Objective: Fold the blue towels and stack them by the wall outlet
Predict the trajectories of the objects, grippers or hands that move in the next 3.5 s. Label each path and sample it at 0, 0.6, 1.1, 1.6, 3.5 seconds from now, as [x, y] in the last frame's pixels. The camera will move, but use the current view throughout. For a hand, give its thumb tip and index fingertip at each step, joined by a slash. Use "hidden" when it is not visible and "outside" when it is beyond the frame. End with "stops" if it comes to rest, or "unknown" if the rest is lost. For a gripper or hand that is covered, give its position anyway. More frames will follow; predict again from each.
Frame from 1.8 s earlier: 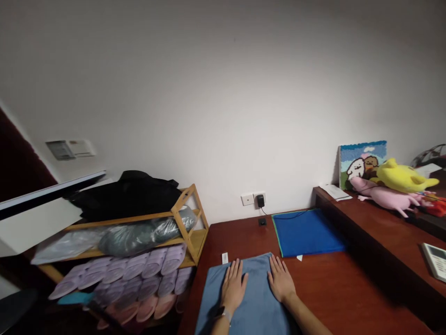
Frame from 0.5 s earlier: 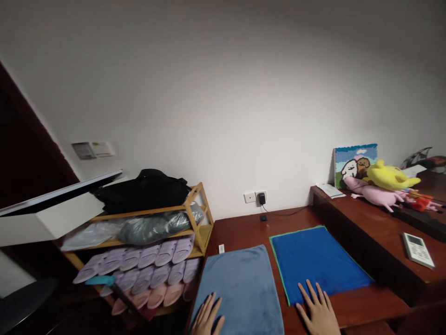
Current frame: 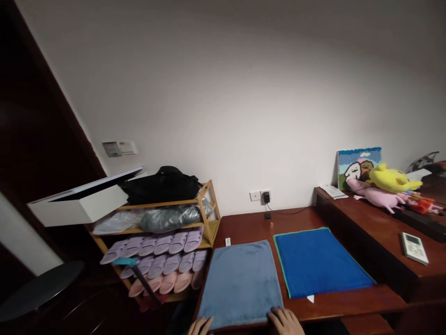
light gray-blue towel: [240, 282] [254, 315] [325, 290] [317, 224] [316, 256]
right hand: [274, 328]/[266, 316] [320, 290]/[306, 279] [345, 228]/[338, 228] [359, 231]/[353, 230] [353, 267]/[352, 264]

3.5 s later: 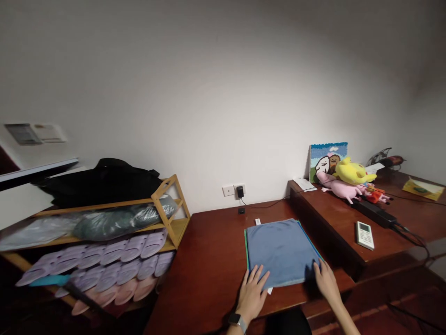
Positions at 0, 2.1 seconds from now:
light gray-blue towel: [282, 252] [246, 283]
blue towel with green edging: [247, 251] [268, 278]
left hand: [265, 290]/[271, 272] [249, 312]/[254, 313]
right hand: [314, 259]/[315, 256] [266, 334]/[257, 306]

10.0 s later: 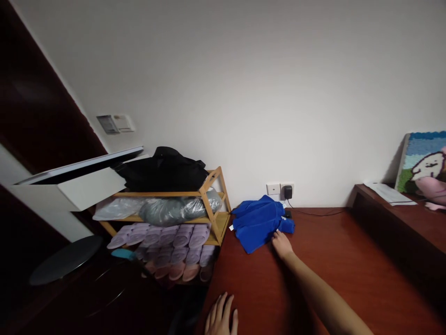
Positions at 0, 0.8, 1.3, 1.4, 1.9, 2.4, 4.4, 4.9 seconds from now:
long royal blue towel: [258, 233] [250, 196] hidden hidden hidden hidden outside outside
left hand: [231, 312]/[232, 295] [231, 313]/[233, 296] [243, 309]/[241, 289] [267, 306]/[255, 273] outside unknown
right hand: [273, 240]/[270, 242] [264, 181]/[259, 167] [327, 177]/[308, 178] [354, 184]/[326, 193] unknown

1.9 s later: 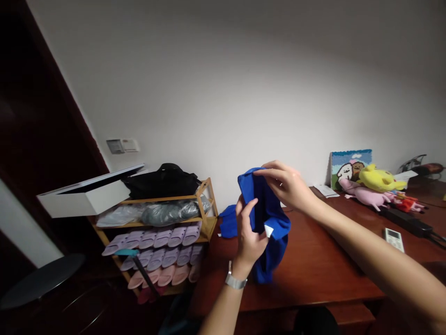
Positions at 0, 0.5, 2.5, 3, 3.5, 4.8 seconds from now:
long royal blue towel: [268, 223] [269, 267] [272, 313] [280, 275] [270, 243] [269, 256]
left hand: [271, 223]/[255, 201] [249, 214]/[247, 212] [175, 265]/[167, 266] [207, 233]/[204, 235] [201, 263]/[200, 268] [225, 254]/[225, 247]
right hand: [268, 178]/[252, 176] [266, 187]/[260, 183] unknown

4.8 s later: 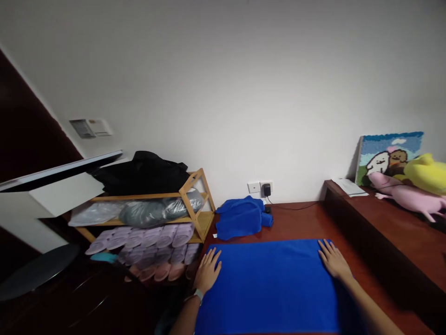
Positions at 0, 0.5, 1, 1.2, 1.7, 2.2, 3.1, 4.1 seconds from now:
right hand: [319, 253]/[319, 242] [328, 261]/[328, 248] [274, 255]/[276, 242] [239, 262]/[243, 247] [324, 252]/[323, 239] [285, 250]/[289, 238] [333, 255]/[332, 241] [315, 255]/[317, 244]

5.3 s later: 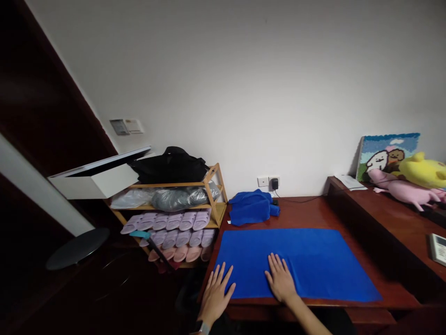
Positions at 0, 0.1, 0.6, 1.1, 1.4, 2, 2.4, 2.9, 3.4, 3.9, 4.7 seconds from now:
left hand: [232, 284]/[232, 265] [232, 284]/[232, 266] [231, 283]/[231, 266] [237, 242]/[236, 233] [238, 242]/[235, 232] [238, 241]/[236, 232] [238, 242]/[236, 232] [238, 241]/[236, 232] [238, 240]/[235, 231] [307, 262]/[311, 262] [363, 289]/[366, 284]
right hand: [265, 271]/[268, 256] [286, 269]/[289, 254] [350, 276]/[345, 266] [282, 244]/[283, 234] [279, 241]/[281, 231] [330, 237]/[331, 229] [283, 238]/[283, 228] [321, 241]/[322, 231] [334, 239]/[335, 230] [338, 235]/[335, 229] [338, 229]/[336, 229]

